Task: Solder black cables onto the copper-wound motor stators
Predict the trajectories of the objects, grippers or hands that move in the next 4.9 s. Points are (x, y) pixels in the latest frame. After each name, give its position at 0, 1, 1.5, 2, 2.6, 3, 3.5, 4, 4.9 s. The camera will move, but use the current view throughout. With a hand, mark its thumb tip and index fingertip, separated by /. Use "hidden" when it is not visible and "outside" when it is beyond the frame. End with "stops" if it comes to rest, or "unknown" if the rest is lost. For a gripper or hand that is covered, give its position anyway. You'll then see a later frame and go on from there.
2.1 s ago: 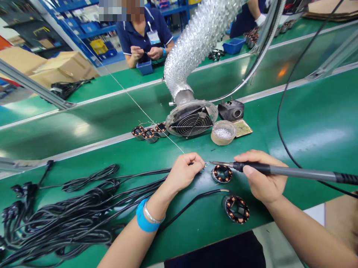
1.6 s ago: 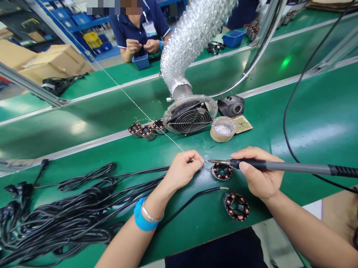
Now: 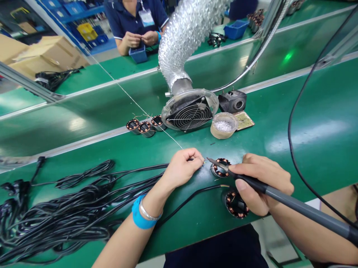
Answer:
grey soldering iron: (273, 194) (274, 191) (273, 190) (270, 182) (241, 177) (238, 174) (254, 174) (282, 170) (279, 186)
thin silver solder wire: (145, 112) (146, 113) (147, 113) (146, 113) (139, 118) stops
left hand: (202, 161)/(201, 165) (202, 160)/(201, 165) (203, 159)/(202, 165) (204, 160)/(202, 165) (210, 166)/(205, 173) (208, 166)/(204, 171) (206, 163)/(202, 169) stops
right hand: (238, 179)/(229, 172) (241, 178)/(232, 169) (240, 177)/(231, 170) (240, 166)/(242, 150) (217, 166)/(213, 168) (217, 166)/(213, 158) (228, 161)/(220, 153) (248, 163)/(241, 159) (243, 176)/(235, 171)

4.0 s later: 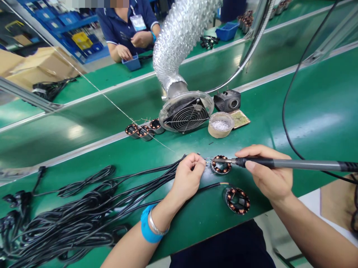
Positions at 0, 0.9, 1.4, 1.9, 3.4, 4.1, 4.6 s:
grey soldering iron: (277, 164) (275, 180) (279, 195) (277, 189) (252, 175) (253, 176) (288, 179)
left hand: (206, 161)/(203, 167) (207, 162)/(204, 168) (206, 161)/(204, 168) (206, 162)/(204, 168) (214, 166)/(205, 173) (211, 162)/(205, 168) (210, 162)/(202, 169)
right hand: (245, 160)/(238, 156) (241, 172)/(233, 168) (246, 181)/(235, 174) (243, 174)/(236, 163) (222, 175)/(217, 163) (229, 164)/(223, 155) (250, 171)/(243, 168)

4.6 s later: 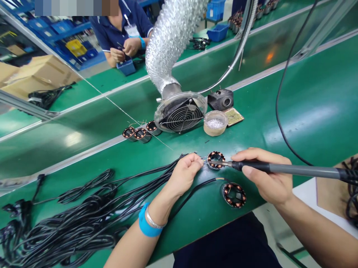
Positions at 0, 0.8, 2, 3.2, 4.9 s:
grey soldering iron: (277, 169) (267, 197) (243, 166) (234, 169) hidden
black power cable: (94, 241) (94, 241) (94, 240) (93, 239) (113, 256)
left hand: (206, 160)/(199, 167) (205, 160)/(200, 167) (207, 157)/(201, 167) (207, 162)/(209, 165) outside/(101, 256)
right hand: (243, 164)/(235, 162) (237, 182)/(225, 178) (218, 157)/(215, 151) (210, 161)/(204, 153) unknown

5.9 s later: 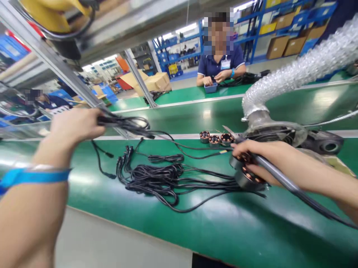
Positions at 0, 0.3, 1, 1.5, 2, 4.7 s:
grey soldering iron: (274, 172) (220, 115) (227, 108) (301, 204) outside (310, 212)
copper-wound motor stator: (242, 160) (206, 115) (218, 112) (181, 120) stops
copper-wound motor stator: (250, 179) (212, 112) (224, 111) (187, 118) stops
black power cable: (123, 124) (165, 95) (148, 118) stops
copper-wound motor stator: (205, 137) (205, 137) (205, 137) (206, 135) (259, 198) (274, 188)
copper-wound motor stator: (215, 141) (215, 141) (215, 141) (212, 141) (275, 227) (286, 225)
right hand: (248, 163)/(235, 157) (206, 112)/(203, 107) (209, 109)/(211, 106) (286, 191)/(276, 188) (346, 221)/(356, 214) (284, 229)/(287, 213)

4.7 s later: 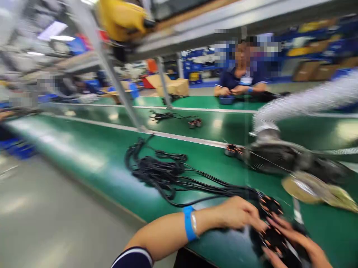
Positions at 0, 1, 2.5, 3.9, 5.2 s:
grey soldering iron: (301, 232) (307, 265) outside (327, 265) (315, 250)
copper-wound motor stator: (275, 240) (278, 234) (310, 242) (307, 244) (298, 231)
black power cable: (162, 190) (154, 179) (152, 175) (159, 184) (158, 185)
thin silver solder wire: (261, 138) (261, 138) (261, 138) (262, 130) (249, 138)
left hand: (272, 233)/(259, 232) (279, 247)/(260, 243) (260, 217)/(245, 214) (283, 232)/(278, 239) (271, 209)/(264, 211)
right hand: (271, 243)/(278, 228) (274, 241)/(286, 230) (297, 243)/(308, 232) (297, 230)/(293, 226) (290, 220)/(284, 213)

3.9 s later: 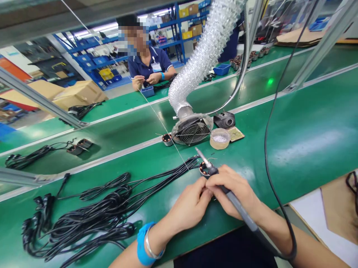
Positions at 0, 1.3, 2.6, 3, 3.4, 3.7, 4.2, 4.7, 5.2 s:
grey soldering iron: (230, 195) (228, 185) (263, 180) (261, 179) (256, 187) (252, 207) (255, 204) (255, 198) (235, 193)
copper-wound motor stator: (219, 191) (218, 180) stops
black power cable: (103, 238) (108, 235) (110, 232) (111, 232) stops
thin silver solder wire: (159, 121) (160, 130) (162, 127) (162, 128) (163, 129) (163, 129) (164, 131) stops
left hand: (213, 188)/(213, 194) (203, 175)/(201, 180) (205, 174)/(205, 179) (205, 174)/(205, 179) (206, 174)/(205, 180) (206, 175)/(204, 181) (206, 175)/(206, 180) (206, 174)/(205, 180) (210, 178)/(206, 186)
right hand: (215, 183)/(210, 184) (214, 175)/(208, 174) (236, 175)/(231, 172) (234, 175)/(230, 172) (230, 181)/(225, 176) (227, 192)/(220, 185) (232, 193)/(224, 185) (230, 183)/(222, 173) (214, 178)/(207, 178)

